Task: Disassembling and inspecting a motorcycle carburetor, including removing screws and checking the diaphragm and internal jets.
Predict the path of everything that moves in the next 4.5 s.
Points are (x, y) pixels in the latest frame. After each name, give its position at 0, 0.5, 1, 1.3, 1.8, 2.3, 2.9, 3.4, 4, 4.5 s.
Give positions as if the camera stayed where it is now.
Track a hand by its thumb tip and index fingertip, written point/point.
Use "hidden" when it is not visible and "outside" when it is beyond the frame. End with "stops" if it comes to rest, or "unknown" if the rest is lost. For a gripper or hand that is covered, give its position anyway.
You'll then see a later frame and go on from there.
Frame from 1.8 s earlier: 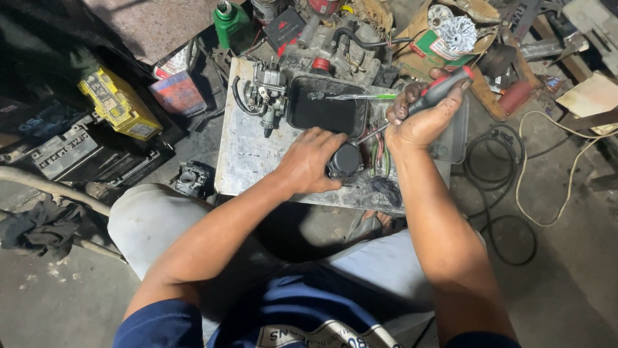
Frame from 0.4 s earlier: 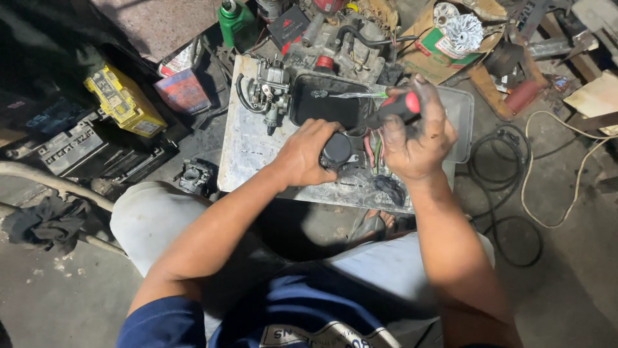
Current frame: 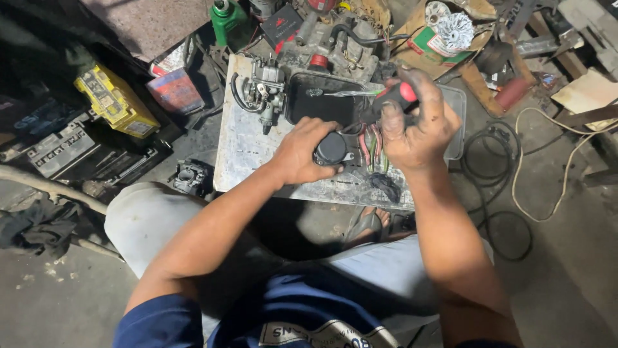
right hand: (385, 104)/(403, 69) (368, 93)/(393, 60) (365, 110)/(378, 78) (376, 102)/(385, 72) (418, 95)/(405, 91) (392, 77)/(403, 63) (394, 86)/(396, 69) (384, 84)/(390, 79) (404, 95)/(393, 86) (406, 89)/(406, 81)

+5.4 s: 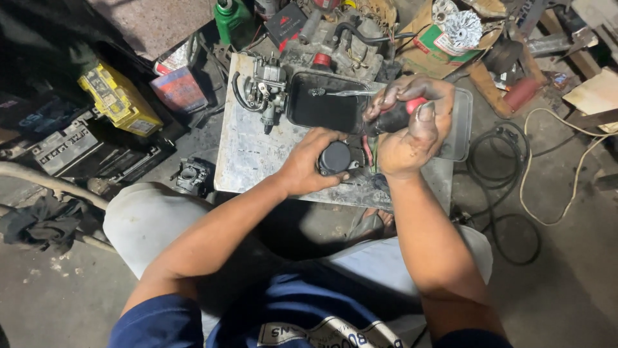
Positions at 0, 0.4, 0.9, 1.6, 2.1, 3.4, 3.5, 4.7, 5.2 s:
red and black screwdriver: (390, 119) (388, 121) (394, 117) (373, 106) (375, 100) (381, 98) (381, 98) (385, 101) (390, 102)
right hand: (431, 101)/(409, 94) (434, 104)/(413, 98) (443, 98)/(422, 95) (371, 107)/(385, 66) (365, 104)/(392, 59) (369, 109)/(393, 65) (366, 105)/(392, 66) (397, 103)/(402, 68) (399, 106)/(405, 68)

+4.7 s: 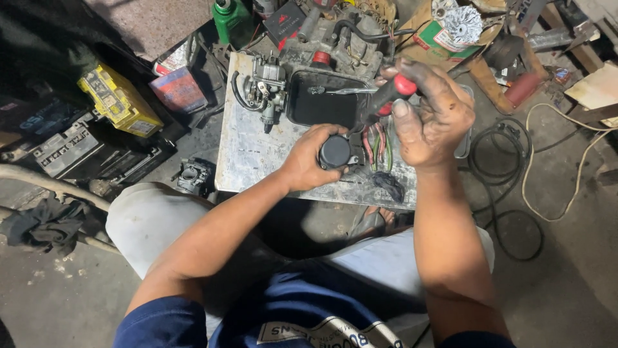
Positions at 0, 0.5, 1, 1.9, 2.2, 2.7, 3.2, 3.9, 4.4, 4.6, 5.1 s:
right hand: (395, 100)/(400, 65) (397, 103)/(403, 65) (391, 101)/(401, 62) (398, 99)/(401, 69) (385, 98)/(408, 57) (390, 99)/(411, 58) (382, 100)/(400, 67) (407, 101)/(409, 60) (400, 107)/(405, 63) (372, 104)/(400, 58) (389, 106)/(405, 65)

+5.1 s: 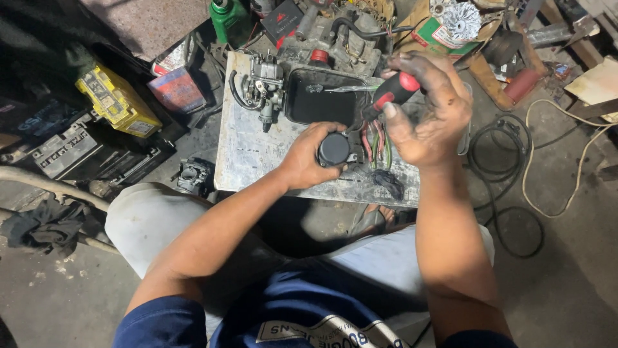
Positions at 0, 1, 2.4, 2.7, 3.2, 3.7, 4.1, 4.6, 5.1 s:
red and black screwdriver: (386, 96) (393, 90) (396, 92) (391, 92) (390, 98) (405, 91) (370, 119) (369, 129) (366, 134)
right hand: (386, 103)/(401, 61) (396, 91)/(420, 43) (396, 102)/(422, 52) (373, 105)/(411, 51) (373, 117)/(377, 81) (378, 101)/(381, 93) (358, 145)/(361, 135) (349, 143)/(363, 144) (343, 142)/(359, 141)

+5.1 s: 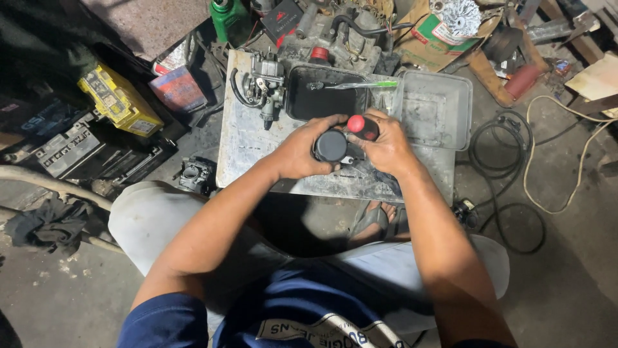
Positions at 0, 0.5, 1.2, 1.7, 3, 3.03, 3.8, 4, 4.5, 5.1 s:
red and black screwdriver: (366, 130) (381, 114) (380, 118) (373, 123) (390, 113) (388, 113) (382, 118) (367, 125) (380, 111) (389, 128)
left hand: (337, 171)/(339, 120) (339, 168)/(340, 118) (340, 165)/(340, 120) (344, 163)/(342, 119) (348, 167)/(343, 120) (348, 167)/(343, 120) (347, 164)/(340, 117) stops
right hand: (343, 139)/(359, 138) (358, 120)/(360, 122) (376, 136)/(388, 129) (374, 139)/(375, 138) (409, 114)/(371, 126) (405, 114)/(368, 127) (390, 126)/(356, 133) (364, 140)/(338, 130) (358, 116)/(427, 70) (423, 110)/(408, 112)

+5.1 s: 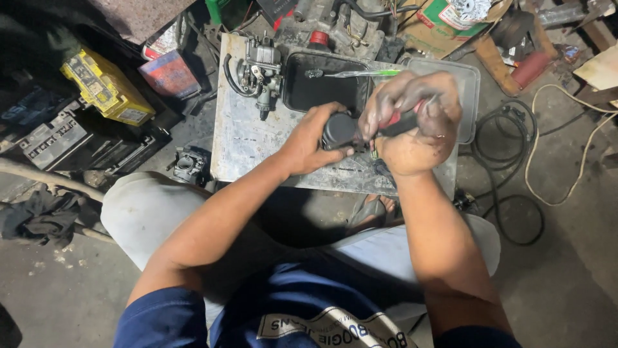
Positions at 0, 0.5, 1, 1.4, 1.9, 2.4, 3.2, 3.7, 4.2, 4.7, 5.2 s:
red and black screwdriver: (394, 123) (382, 124) (391, 126) (371, 110) (376, 102) stops
right hand: (430, 105)/(413, 106) (417, 109)/(405, 102) (426, 110)/(415, 98) (375, 109)/(388, 74) (368, 110)/(388, 64) (361, 111)/(385, 61) (371, 106)/(386, 57) (363, 111)/(382, 69) (359, 120)/(383, 67) (359, 108)/(385, 56) (359, 111)/(386, 58)

